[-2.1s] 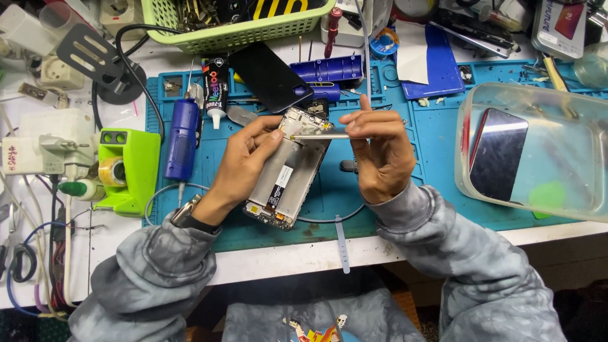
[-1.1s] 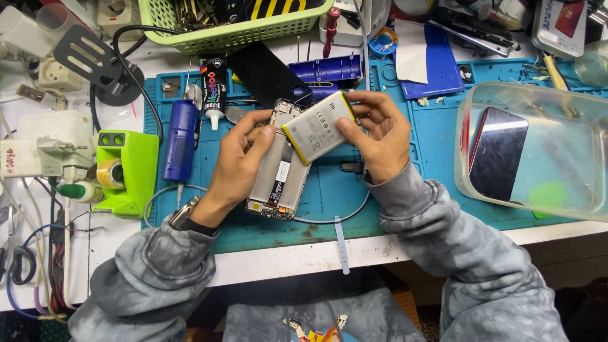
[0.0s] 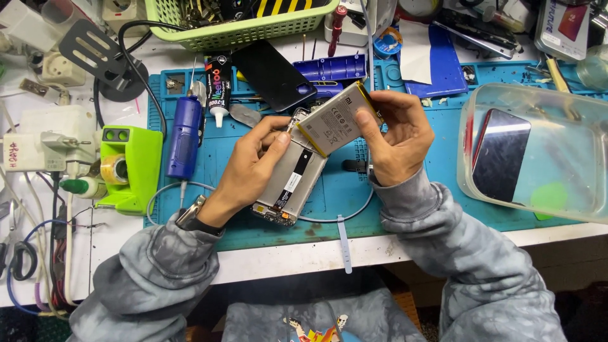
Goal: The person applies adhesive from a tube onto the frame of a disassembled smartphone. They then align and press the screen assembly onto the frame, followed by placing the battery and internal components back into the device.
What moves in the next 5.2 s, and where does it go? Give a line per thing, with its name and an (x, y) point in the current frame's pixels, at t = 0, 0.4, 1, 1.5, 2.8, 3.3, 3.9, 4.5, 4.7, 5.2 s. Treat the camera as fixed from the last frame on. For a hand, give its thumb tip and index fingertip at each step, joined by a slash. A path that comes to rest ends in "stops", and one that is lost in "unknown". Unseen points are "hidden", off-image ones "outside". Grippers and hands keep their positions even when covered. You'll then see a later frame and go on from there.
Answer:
smartphone frame: (293, 169) (293, 166) (295, 156) (299, 161) (297, 149) (304, 140) (248, 105) (253, 109) (253, 108) (258, 113)
silver phone battery with yellow edges: (339, 119) (325, 132) (308, 174) (306, 160) (297, 163) (302, 156) (252, 119) (258, 123) (258, 122) (263, 128)
left hand: (286, 132)/(301, 120) (282, 130)/(297, 117) (280, 126)/(294, 110) (285, 133)/(296, 119) (275, 122)/(288, 105) (290, 129)/(297, 122) (221, 97)/(233, 98) (228, 102)/(239, 104) (229, 101)/(241, 103) (234, 103)/(246, 106)
right hand: (356, 111)/(373, 95) (346, 123)/(360, 107) (318, 152)/(325, 139) (322, 148)/(334, 132) (318, 151)/(334, 109) (319, 141)/(322, 134) (335, 123)/(339, 99) (330, 128)/(326, 96) (328, 129)/(326, 103) (329, 127)/(331, 114)

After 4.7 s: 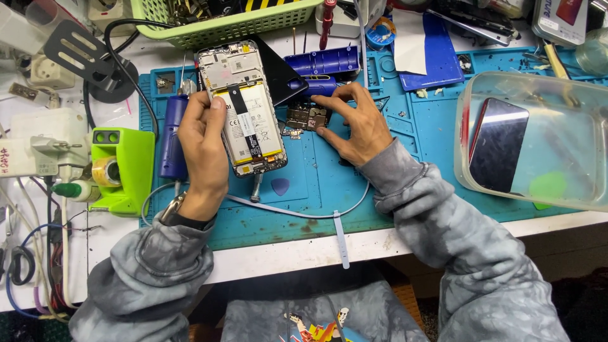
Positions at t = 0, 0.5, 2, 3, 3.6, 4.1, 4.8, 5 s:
smartphone frame: (241, 107) (247, 112) (311, 159) stops
silver phone battery with yellow edges: (247, 122) (252, 127) (311, 168) (309, 177) (311, 166) stops
phone motherboard: (308, 116) (311, 115) (334, 110) (306, 135) (332, 111) (330, 111) (319, 112) (317, 114)
left hand: (216, 101)/(229, 103) (221, 103)/(235, 105) (296, 148)/(299, 136) (297, 155)/(306, 117) (293, 156)/(290, 113) stops
right hand: (321, 125)/(317, 99) (321, 124)/(323, 110) (341, 111)/(354, 98) (321, 142)/(311, 133) (339, 104)/(341, 93) (340, 101)/(341, 89) (330, 110)/(338, 90) (327, 114)/(339, 89)

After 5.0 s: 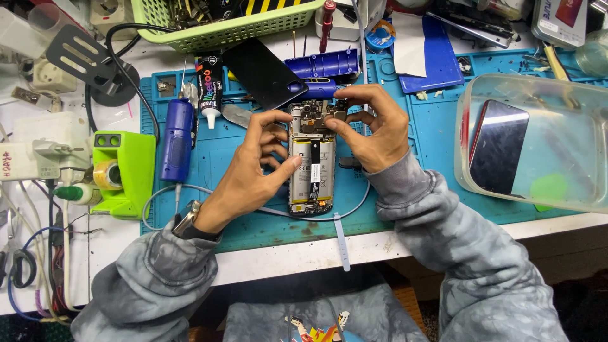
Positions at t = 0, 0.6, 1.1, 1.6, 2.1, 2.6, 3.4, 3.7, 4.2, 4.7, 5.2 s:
phone motherboard: (318, 117) (313, 118) (312, 120) (312, 121) (311, 121) (311, 120) (310, 121) (310, 120) (311, 121) (308, 125) (306, 127)
left hand: (296, 159)/(289, 114) (297, 159)/(289, 115) (296, 160)/(289, 115) (296, 160)/(289, 115) (296, 160)/(288, 114) (296, 159)/(288, 113) (295, 159)/(287, 112) (295, 158)/(287, 113) (293, 156)/(286, 110) (286, 140)/(282, 107) (287, 141)/(288, 119)
right hand: (328, 117)/(340, 92) (329, 115)/(333, 95) (334, 113)/(341, 97) (332, 115)/(339, 103) (327, 120)/(335, 108) (326, 121)/(333, 111) (325, 121)/(332, 108) (324, 122)/(332, 94) (326, 122)/(329, 109) (325, 124)/(325, 113) (325, 127)/(325, 115)

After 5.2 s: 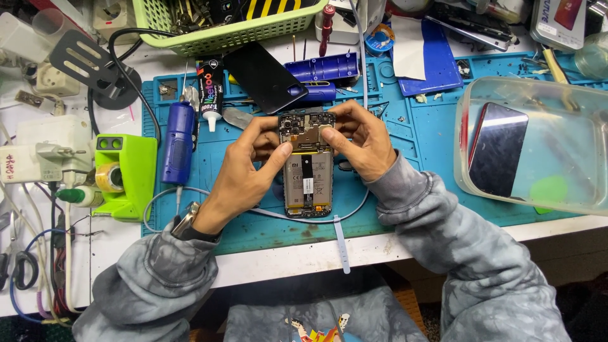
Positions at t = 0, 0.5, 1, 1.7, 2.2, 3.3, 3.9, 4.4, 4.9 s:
right hand: (325, 131)/(325, 119) (325, 131)/(325, 119) (325, 130)/(325, 119) (324, 129)/(325, 116) (324, 130)/(325, 116) (326, 130)/(325, 116) (325, 130)/(324, 117) (316, 151)/(317, 130) (316, 148)/(317, 131)

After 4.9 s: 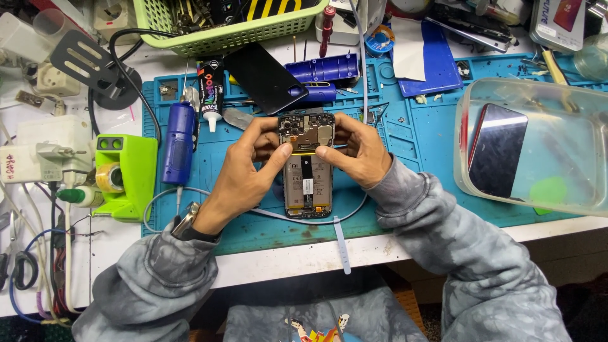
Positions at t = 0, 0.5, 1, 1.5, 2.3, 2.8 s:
smartphone frame: (308, 165) (308, 164) (312, 166) (356, 137) (339, 142) (341, 141)
silver phone battery with yellow edges: (308, 181) (308, 180) (312, 179) (356, 149) (338, 155) (341, 155)
phone motherboard: (307, 132) (307, 131) (313, 130) (356, 96) (341, 102) (342, 102)
left hand: (286, 145)/(288, 124) (287, 145)/(289, 123) (281, 139)/(289, 120) (267, 130)/(277, 128) (296, 160)/(306, 138) (292, 158)/(297, 141)
right hand: (316, 149)/(317, 132) (315, 144)/(318, 131) (319, 139)/(321, 129) (367, 106)/(360, 96) (347, 113)/(348, 105) (348, 114)/(348, 105)

